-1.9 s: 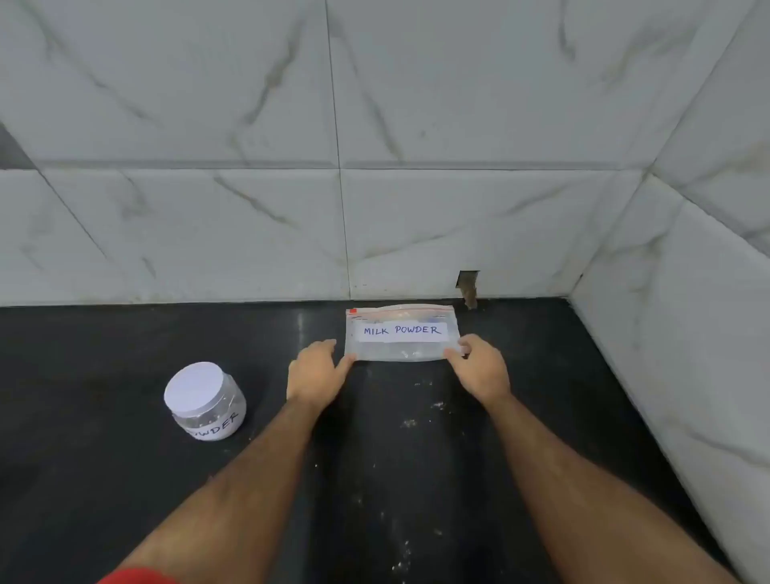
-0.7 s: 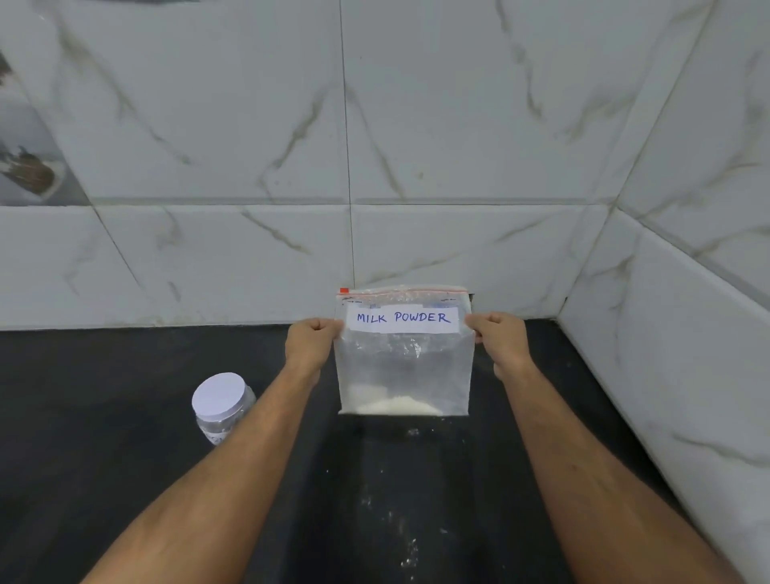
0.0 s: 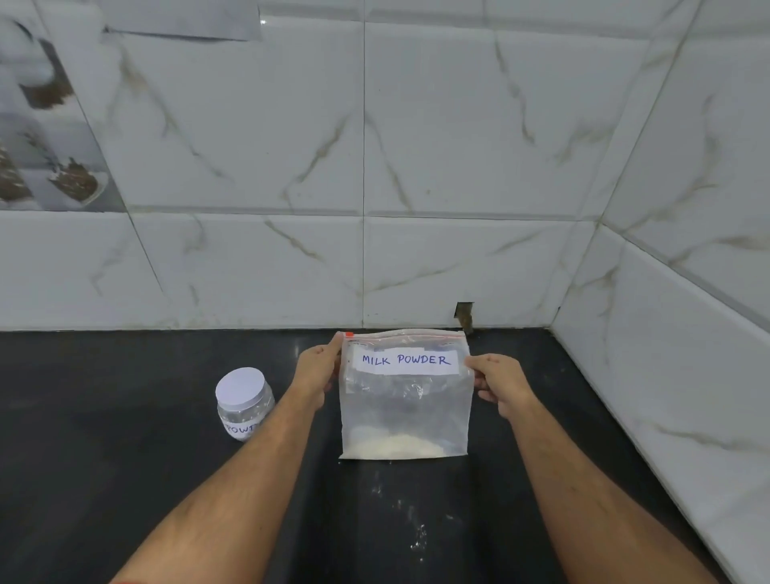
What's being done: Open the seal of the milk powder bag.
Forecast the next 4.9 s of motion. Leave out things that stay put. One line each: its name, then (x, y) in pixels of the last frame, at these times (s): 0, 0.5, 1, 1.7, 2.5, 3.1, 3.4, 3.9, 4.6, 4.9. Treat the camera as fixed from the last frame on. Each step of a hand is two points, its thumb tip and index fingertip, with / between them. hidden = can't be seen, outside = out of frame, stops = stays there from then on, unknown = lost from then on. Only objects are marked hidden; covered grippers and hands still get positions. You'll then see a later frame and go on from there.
clear zip bag of milk powder: (405, 396) (398, 392) (392, 389) (392, 389) (397, 387) (400, 384) (398, 381) (393, 378) (384, 336) (395, 364)
left hand: (343, 331)/(346, 353) (340, 329)/(343, 342) (340, 327)/(346, 334) (340, 315)/(346, 322) (334, 316)/(337, 332) (332, 315)/(338, 328) (327, 314)/(332, 329) (319, 312)/(325, 326) (313, 274)/(304, 279) (362, 314)/(363, 354)
right hand: (467, 360)/(464, 367) (411, 311)/(410, 304) (349, 319)/(354, 324) (349, 317)/(352, 323) (377, 318)/(377, 322) (393, 315)/(393, 320) (411, 314)/(412, 319) (442, 313)/(443, 319) (452, 300)/(453, 307) (435, 335)/(435, 340)

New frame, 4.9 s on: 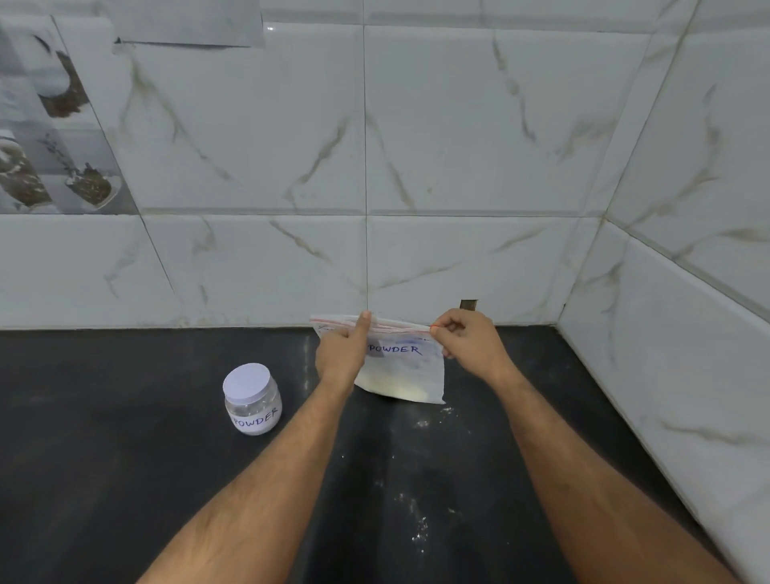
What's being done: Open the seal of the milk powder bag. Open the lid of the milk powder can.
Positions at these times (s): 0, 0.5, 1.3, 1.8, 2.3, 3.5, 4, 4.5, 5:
clear zip bag of milk powder: (397, 360) (400, 365) (416, 324) (424, 369) (415, 375) (397, 375) stops
clear jar labelled POWDER: (254, 409) (254, 409) (254, 409) (254, 409) (254, 409) (236, 413) (265, 397) (251, 406) (295, 397)
round white jar lid: (247, 382) (247, 382) (247, 382) (247, 382) (247, 382) (250, 382) (266, 353) (272, 356) (292, 356)
left hand: (364, 311)/(365, 350) (369, 334)/(371, 349) (370, 275)/(354, 286) (390, 327)/(377, 347) (377, 318)/(360, 340) (259, 409)/(254, 359) (276, 368)/(279, 333) (306, 341)/(325, 329) (342, 333)/(348, 329)
right hand: (436, 331)/(436, 336) (399, 322)/(410, 318) (467, 281)/(456, 283) (455, 335)/(451, 334) (408, 293)/(430, 283) (295, 439)/(314, 408) (301, 384)/(302, 386) (265, 419)/(293, 384) (289, 410)/(335, 365)

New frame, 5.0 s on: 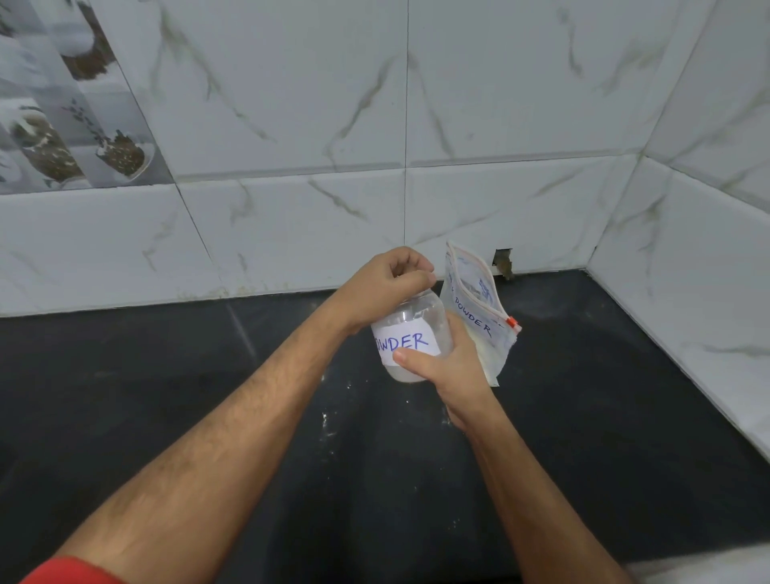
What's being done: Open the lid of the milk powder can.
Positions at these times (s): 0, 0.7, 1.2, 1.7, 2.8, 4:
clear jar labelled POWDER: (410, 336) (418, 343) (413, 343) (415, 338) (413, 330) (342, 354)
round white jar lid: (391, 301) (408, 300) (404, 302) (403, 306) (405, 296) (295, 393)
left hand: (429, 279)/(431, 275) (385, 308)/(379, 276) (383, 313)/(369, 278) (390, 313)/(377, 284) (420, 321)/(410, 273) (287, 387)/(283, 395)
right hand: (390, 352)/(420, 310) (397, 358)/(427, 320) (389, 367)/(423, 324) (391, 366)/(428, 316) (388, 359)/(425, 298) (337, 390)/(355, 341)

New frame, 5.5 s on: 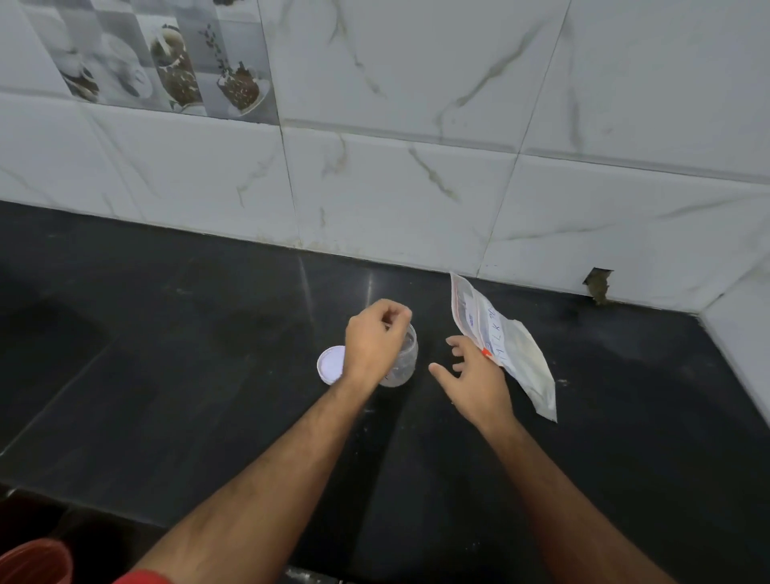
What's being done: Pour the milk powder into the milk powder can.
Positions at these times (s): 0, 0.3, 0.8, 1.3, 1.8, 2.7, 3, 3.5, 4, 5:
clear zip bag of milk powder: (505, 344) (505, 344) (556, 347) (570, 353) (586, 334) (590, 351) (603, 348) (600, 357) (601, 358) (595, 297)
left hand: (405, 312)/(409, 318) (477, 307)/(473, 323) (508, 303)/(512, 306) (524, 303)/(530, 309) (526, 284)/(526, 290) (514, 290)/(527, 291) (600, 351)/(558, 265) (565, 333)/(535, 261) (567, 329)/(543, 317) (556, 229)/(565, 239)
right hand: (431, 366)/(448, 338) (466, 356)/(475, 348) (555, 306)/(561, 328) (553, 291)/(559, 300) (608, 283)/(598, 282) (638, 302)/(613, 298) (638, 300)/(610, 289) (627, 303)/(603, 293) (635, 302)/(617, 297) (601, 317)/(592, 319)

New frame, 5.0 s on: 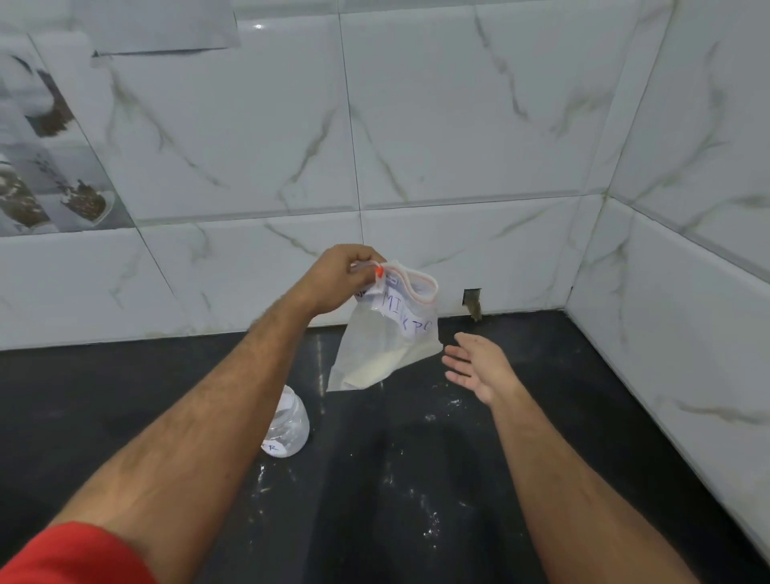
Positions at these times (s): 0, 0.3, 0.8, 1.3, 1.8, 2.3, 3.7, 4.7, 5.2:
clear zip bag of milk powder: (387, 328) (390, 322) (361, 297) (371, 315) (366, 317) (353, 317) (357, 338) (351, 307) (357, 305)
left hand: (372, 273)/(382, 279) (359, 249)/(359, 265) (316, 255)/(314, 257) (304, 282)/(312, 269) (308, 294)/(318, 285) (317, 287)/(316, 288) (299, 320)/(308, 308) (345, 251)/(340, 257) (344, 264)/(328, 274)
right hand: (455, 335)/(453, 338) (450, 327)/(436, 334) (441, 311)/(429, 310) (449, 299)/(454, 303) (447, 286)/(446, 290) (433, 313)/(435, 315) (426, 291)/(423, 296) (436, 385)/(409, 408) (427, 362)/(355, 346)

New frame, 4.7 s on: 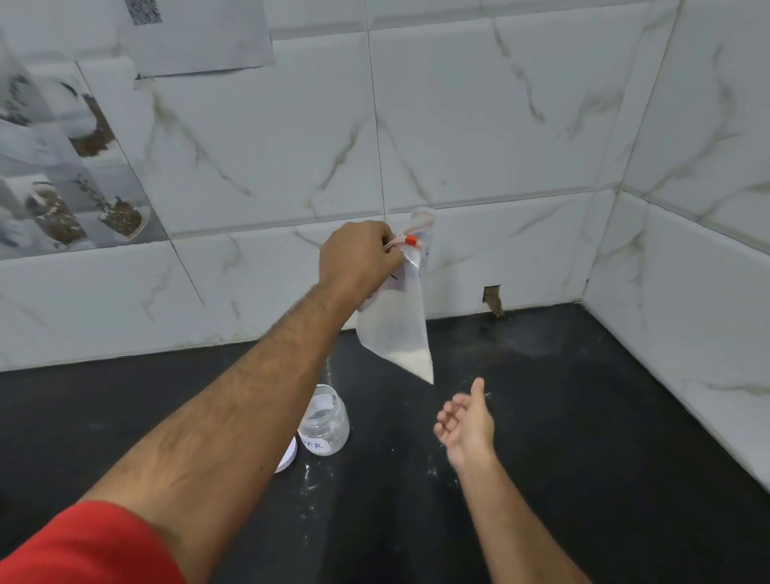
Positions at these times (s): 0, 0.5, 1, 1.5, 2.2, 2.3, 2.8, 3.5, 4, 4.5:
clear zip bag of milk powder: (397, 303) (400, 301) (370, 309) (363, 323) (363, 322) (362, 319) (361, 318) (361, 322) (350, 337) (330, 342)
left hand: (390, 251)/(384, 257) (394, 262)/(379, 272) (311, 320)/(294, 319) (297, 348)/(298, 343) (316, 364)/(304, 319) (317, 367)/(289, 315) (298, 372)/(295, 369) (298, 338)/(296, 334) (299, 364)/(281, 374) (301, 386)/(287, 399)
right hand: (475, 376)/(450, 400) (467, 354)/(393, 343) (456, 327)/(427, 321) (437, 336)/(432, 324) (427, 335)/(423, 328) (426, 334)/(424, 325) (439, 328)/(436, 321) (456, 307)/(432, 314) (416, 317)/(415, 316) (386, 295)/(381, 297)

